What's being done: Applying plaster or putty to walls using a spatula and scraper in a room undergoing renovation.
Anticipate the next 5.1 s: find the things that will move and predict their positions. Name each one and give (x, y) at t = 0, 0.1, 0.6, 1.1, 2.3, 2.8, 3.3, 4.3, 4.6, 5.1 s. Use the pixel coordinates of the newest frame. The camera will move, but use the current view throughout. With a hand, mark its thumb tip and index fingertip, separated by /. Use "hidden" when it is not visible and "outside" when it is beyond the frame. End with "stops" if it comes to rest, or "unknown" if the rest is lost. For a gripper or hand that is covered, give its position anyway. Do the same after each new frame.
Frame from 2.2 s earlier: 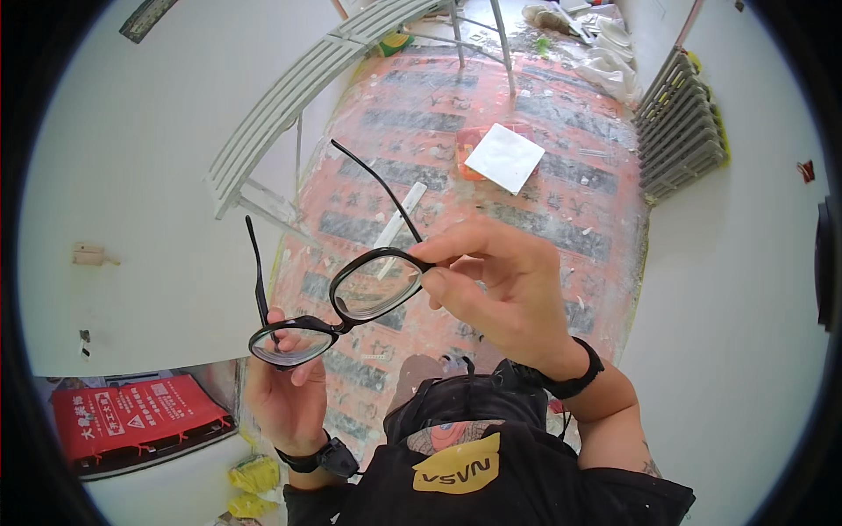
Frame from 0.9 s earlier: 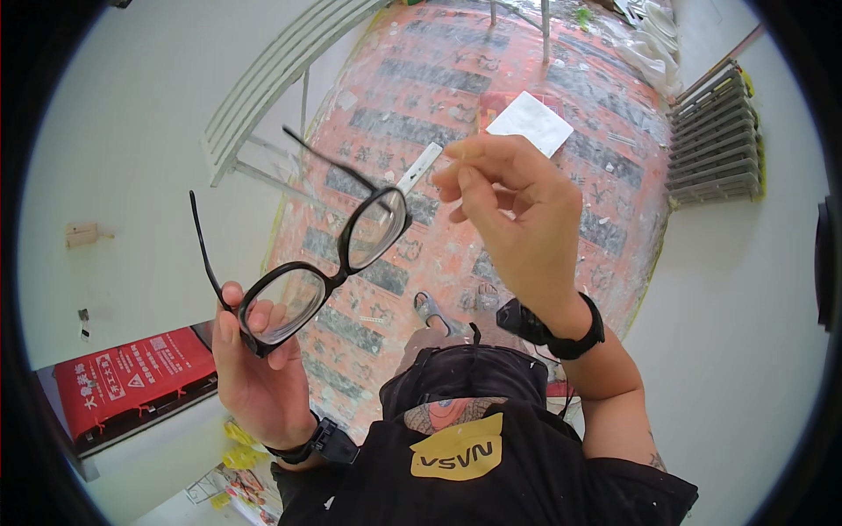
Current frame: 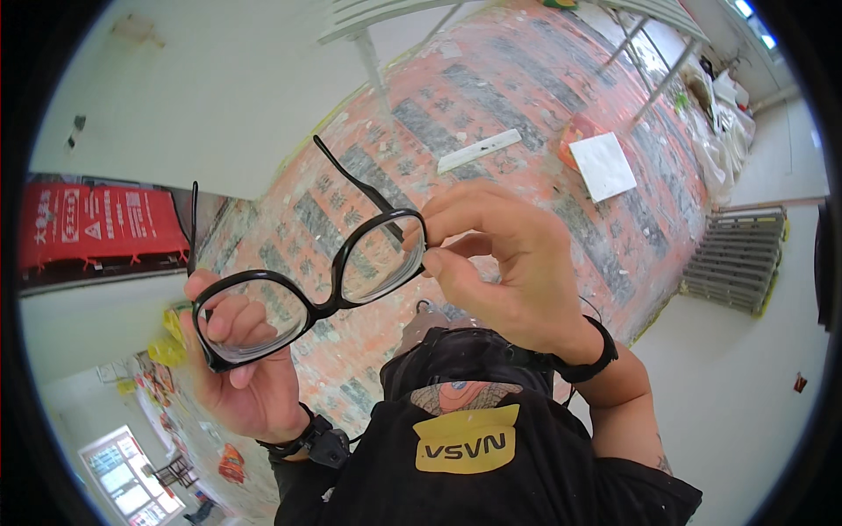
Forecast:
black-framed eyeglasses: (324, 305) (252, 332) (168, 367) (143, 329) hidden hidden hidden hidden hidden hidden
left hand: (188, 332)/(193, 287) (155, 347)/(161, 315) (136, 390)/(137, 371) (120, 358)/(128, 352) unknown
right hand: (438, 261)/(415, 241) (338, 283)/(322, 273) (181, 299)/(184, 307) (150, 280)/(162, 297) (99, 426)/(95, 427) (157, 432)/(165, 439) (171, 443)/(170, 443) (158, 415)/(160, 413) (160, 400)/(161, 399) (157, 405)/(158, 403)

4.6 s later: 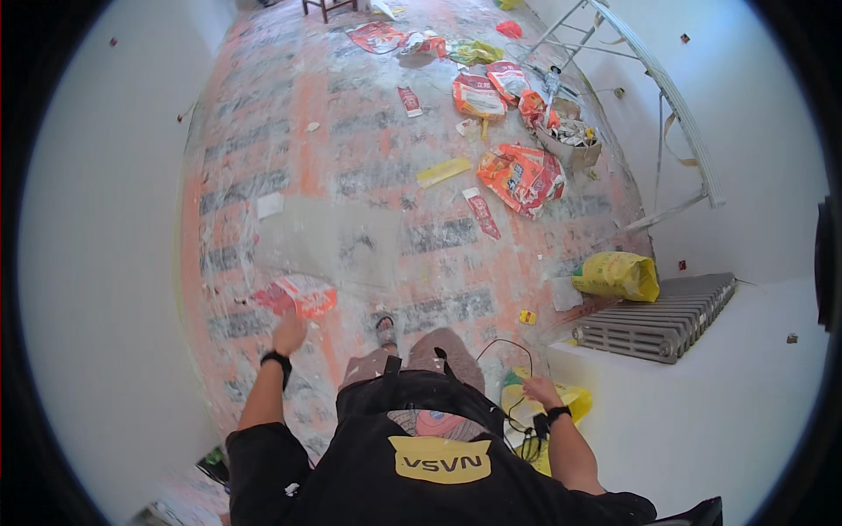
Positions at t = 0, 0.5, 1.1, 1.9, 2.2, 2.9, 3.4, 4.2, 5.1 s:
white work glove with orange cuff: hidden (612, 7) (612, 7) (612, 7) (612, 7) (613, 8) outside outside outside
left hand: (302, 323)/(298, 322) (343, 232)/(344, 238) (378, 78)/(377, 83) outside outside (599, 6)/(607, 6) outside outside outside
right hand: (524, 379)/(523, 386) (516, 227)/(517, 236) (519, 131)/(518, 139) (512, 40)/(510, 45) (530, 35)/(528, 41) (473, 21)/(467, 23) (546, 6)/(543, 9) outside (485, 15)/(482, 42)

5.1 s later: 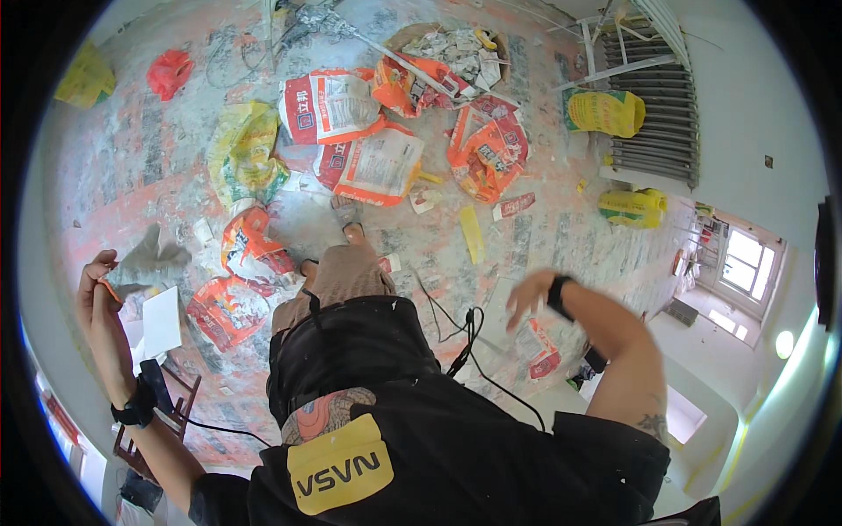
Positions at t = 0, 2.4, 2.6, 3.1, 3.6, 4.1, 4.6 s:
white work glove with orange cuff: (145, 264) (147, 137) (158, 137) (180, 149) (329, 186) (528, 283) (334, 76)
left hand: (101, 276)/(108, 272) (111, 115)/(119, 113) (133, 89)/(145, 86) (159, 100)/(167, 102) (298, 142)/(309, 155) (519, 322)/(561, 269) outside
right hand: (511, 334)/(508, 309) (338, 435)/(334, 441) (357, 433)/(337, 426) (401, 379)/(382, 375) (485, 347)/(474, 334) (761, 113)/(697, 61) unknown

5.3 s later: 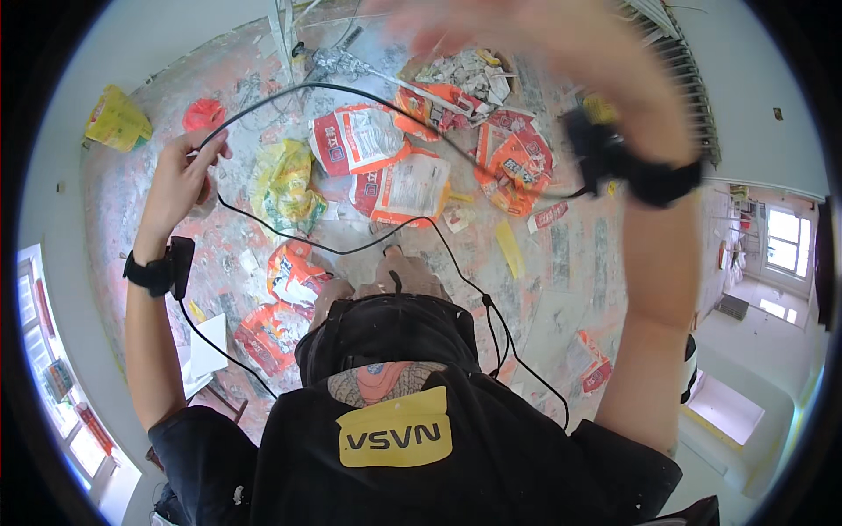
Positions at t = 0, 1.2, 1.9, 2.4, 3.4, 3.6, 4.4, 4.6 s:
white work glove with orange cuff: (203, 197) hidden hidden hidden (200, 384) (172, 382) (115, 378) (91, 342)
left hand: (223, 142)/(221, 159) (365, 433)/(363, 419) (373, 453)/(384, 440) (380, 452)/(379, 447) (194, 386)/(189, 373) (157, 381)/(146, 372) (106, 388)/(99, 387) (93, 345)/(86, 344)
right hand: (416, 26)/(383, 2) (505, 322)/(494, 313) (531, 329)/(517, 332) (453, 308)/(452, 308) (222, 251)/(228, 237) (162, 371)/(167, 359) (111, 373)/(115, 369) (87, 339)/(91, 340)

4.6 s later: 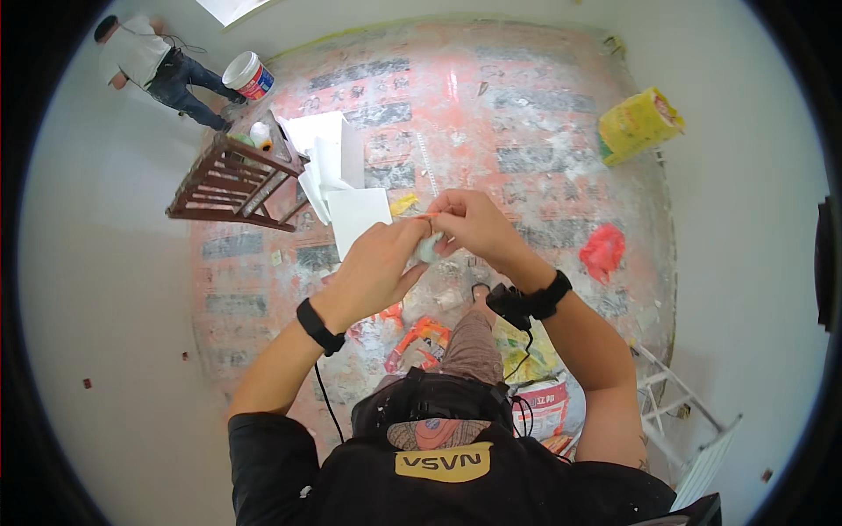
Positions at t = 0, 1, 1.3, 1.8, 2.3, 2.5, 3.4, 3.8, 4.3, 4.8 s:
white work glove with orange cuff: (428, 247) outside outside outside hidden hidden outside outside outside outside
left hand: (423, 264)/(428, 240) outside outside outside outside outside outside outside stops
right hand: (432, 219)/(428, 223) outside outside outside outside outside outside outside outside outside

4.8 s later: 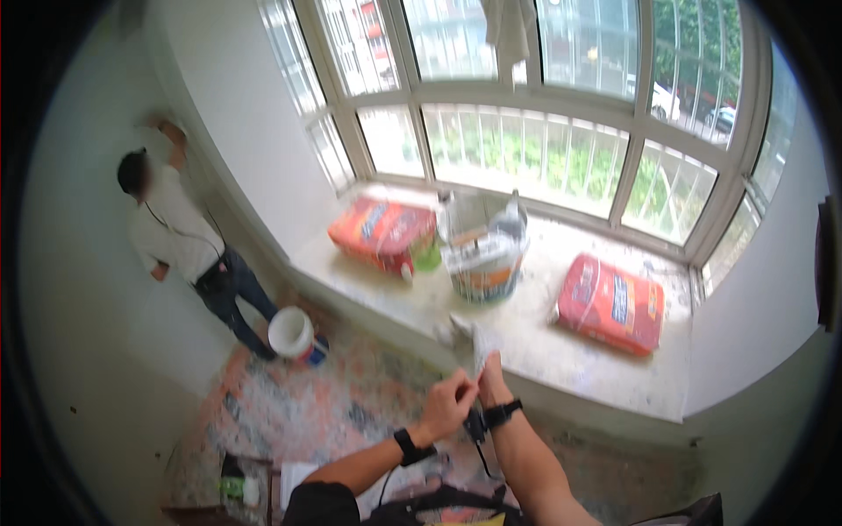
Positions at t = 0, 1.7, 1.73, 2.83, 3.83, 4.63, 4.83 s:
white work glove with orange cuff: (479, 341) (508, 353) (507, 353) (515, 373) (538, 207) (522, 236) (453, 303)
rectangular plastering trowel with wooden handle: (474, 247) (474, 247) (474, 247) (474, 247) (473, 248) (387, 255) (342, 288)
metal putty knife: (508, 218) (508, 218) (508, 218) (508, 218) (507, 218) (478, 211) (391, 294)
left hand: (474, 386)/(468, 390) (499, 390)/(492, 390) (502, 390)/(495, 391) (524, 389)/(523, 387) (452, 245)/(448, 237) (365, 255)/(383, 249) (327, 287)/(344, 282)
right hand: (479, 328)/(462, 319) (506, 325)/(493, 321) (503, 327)/(491, 323) (497, 367)/(487, 371) (530, 212)/(514, 203) (500, 237)/(491, 219) (433, 309)/(411, 282)

